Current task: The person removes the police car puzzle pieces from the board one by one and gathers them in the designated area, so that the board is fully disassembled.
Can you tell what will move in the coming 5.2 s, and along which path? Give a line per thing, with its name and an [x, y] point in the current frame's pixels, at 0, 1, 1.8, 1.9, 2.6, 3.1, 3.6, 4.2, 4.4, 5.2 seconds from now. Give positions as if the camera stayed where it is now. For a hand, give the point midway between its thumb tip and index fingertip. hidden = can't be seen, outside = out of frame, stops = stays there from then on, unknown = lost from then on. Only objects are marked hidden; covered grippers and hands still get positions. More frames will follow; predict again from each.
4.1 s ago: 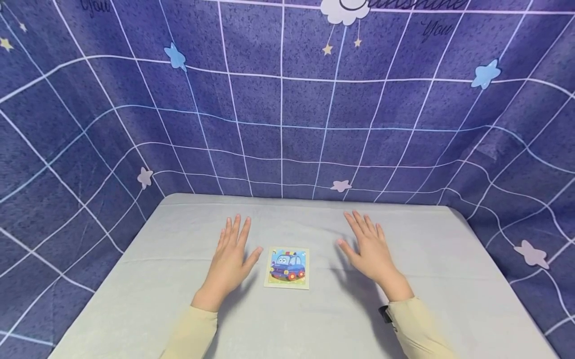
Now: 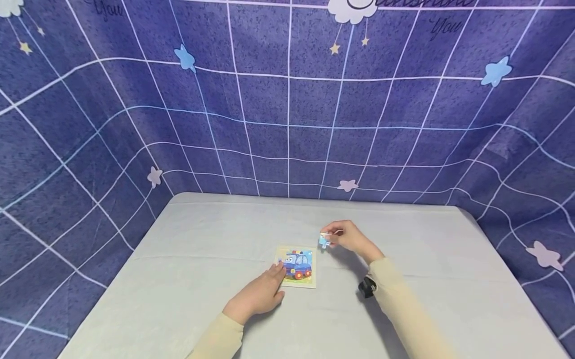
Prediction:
puzzle piece with red siren: [296, 254] [296, 254] [295, 254] [295, 254] [296, 252] [322, 239] [351, 245] stops
left hand: [278, 282] [285, 284] [302, 286] stops
right hand: [318, 237] [325, 240] [288, 253] [287, 254] [288, 250] [316, 236] [346, 242] [344, 242] [330, 239] [298, 255]

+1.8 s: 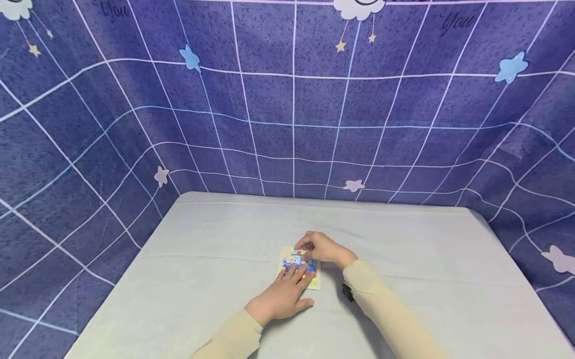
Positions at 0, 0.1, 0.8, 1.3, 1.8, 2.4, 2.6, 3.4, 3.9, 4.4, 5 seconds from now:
puzzle piece with red siren: [299, 255] [299, 255] [301, 253] [327, 240] [357, 247] stops
blue sky and roof corner puzzle piece: [312, 257] [312, 257] [312, 257] [312, 257] [312, 257] [312, 257] [312, 257] [311, 254] [317, 250] [372, 244] [375, 249]
right hand: [293, 254] [292, 255] [293, 251] [321, 237] [352, 243] [350, 243] [336, 240] [302, 256] [313, 244] [365, 236] [369, 243]

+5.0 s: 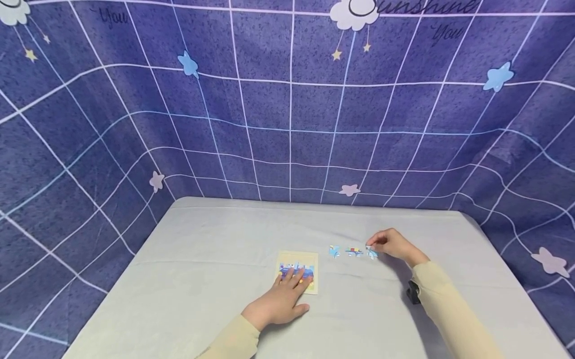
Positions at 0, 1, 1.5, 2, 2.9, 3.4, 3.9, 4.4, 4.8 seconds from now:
puzzle piece with car hood: [284, 269] [284, 269] [286, 269] [286, 268] [325, 250] [335, 265] stops
right hand: [365, 246] [294, 255] [281, 267] [279, 267] [321, 249] [331, 264] [328, 260] [296, 262] [294, 267]

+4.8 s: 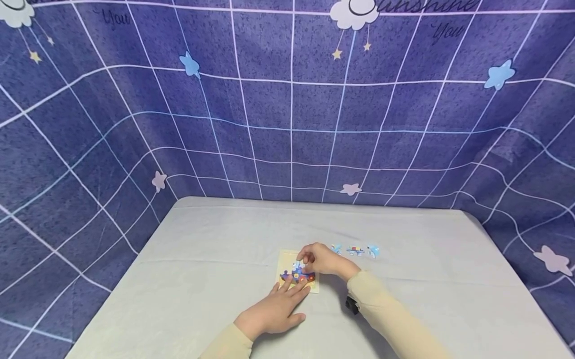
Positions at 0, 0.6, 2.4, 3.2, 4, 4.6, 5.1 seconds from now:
puzzle piece with car windshield: [298, 268] [298, 267] [358, 267] hidden hidden [358, 268] [358, 268]
puzzle piece with blue car door: [309, 271] [309, 271] [309, 271] [309, 271] [307, 269] [329, 260] [372, 261]
right hand: [295, 266] [293, 264] [353, 263] [307, 263] [303, 267] [325, 255] [367, 258]

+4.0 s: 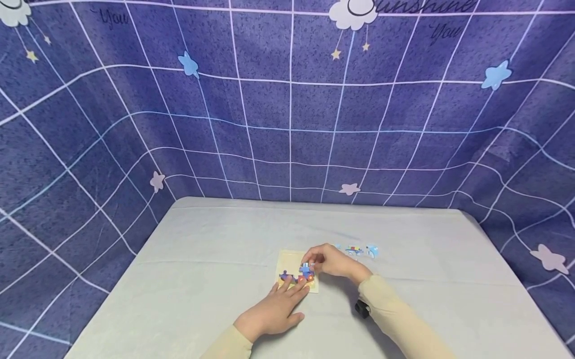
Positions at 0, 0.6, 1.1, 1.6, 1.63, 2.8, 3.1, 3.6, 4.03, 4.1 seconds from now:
puzzle piece with blue car door: [306, 269] [328, 259] [371, 260] [376, 269] stops
right hand: [302, 267] [324, 255] [366, 257] [371, 266] [371, 266] [352, 254] [321, 252] [283, 272] stops

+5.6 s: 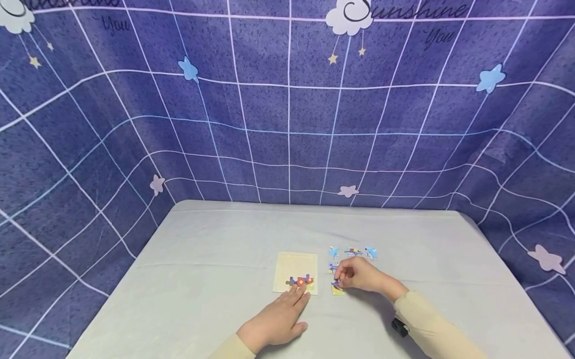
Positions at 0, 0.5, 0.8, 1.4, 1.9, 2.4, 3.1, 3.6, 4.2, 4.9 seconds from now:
puzzle piece with red front wheel: [296, 282] [296, 282] [296, 282] [297, 282] [295, 281] [333, 267] [358, 286] [359, 287] [357, 290] hidden
right hand: [333, 283] [320, 265] [301, 269] [290, 277] [291, 275] [329, 262] [354, 285] [352, 285] [324, 276] [306, 285]

